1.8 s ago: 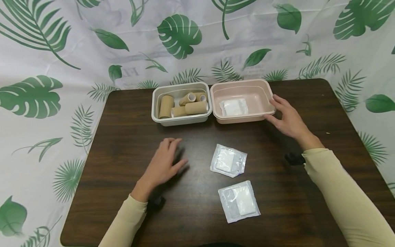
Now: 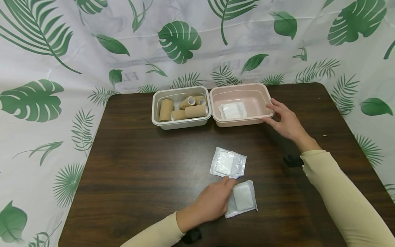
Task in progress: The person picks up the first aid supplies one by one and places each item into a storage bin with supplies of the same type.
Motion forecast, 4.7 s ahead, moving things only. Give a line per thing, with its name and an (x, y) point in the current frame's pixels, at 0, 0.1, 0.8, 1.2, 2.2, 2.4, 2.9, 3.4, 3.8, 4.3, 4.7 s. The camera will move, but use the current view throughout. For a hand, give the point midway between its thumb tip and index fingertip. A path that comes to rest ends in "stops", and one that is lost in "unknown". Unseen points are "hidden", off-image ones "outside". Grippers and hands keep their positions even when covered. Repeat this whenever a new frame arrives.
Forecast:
white gauze pad packet: (240, 199) (239, 196) (225, 149) (223, 129) (228, 112) stops
left hand: (234, 189) (233, 186) (218, 144) (216, 125) (224, 109) (226, 110) (229, 123) (234, 155) (235, 163) (234, 165) (233, 166)

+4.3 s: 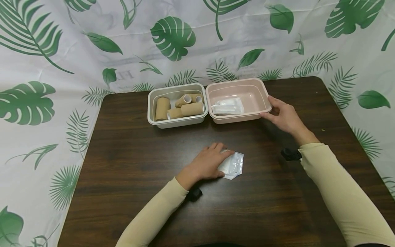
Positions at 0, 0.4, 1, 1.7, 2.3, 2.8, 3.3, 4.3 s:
white gauze pad packet with folded corner: (228, 164) (225, 167) (226, 175) (228, 179) (231, 169) (229, 142) (226, 129) (227, 106)
left hand: (232, 163) (230, 164) (231, 163) (234, 167) (235, 156) (225, 130) (218, 119) (219, 104)

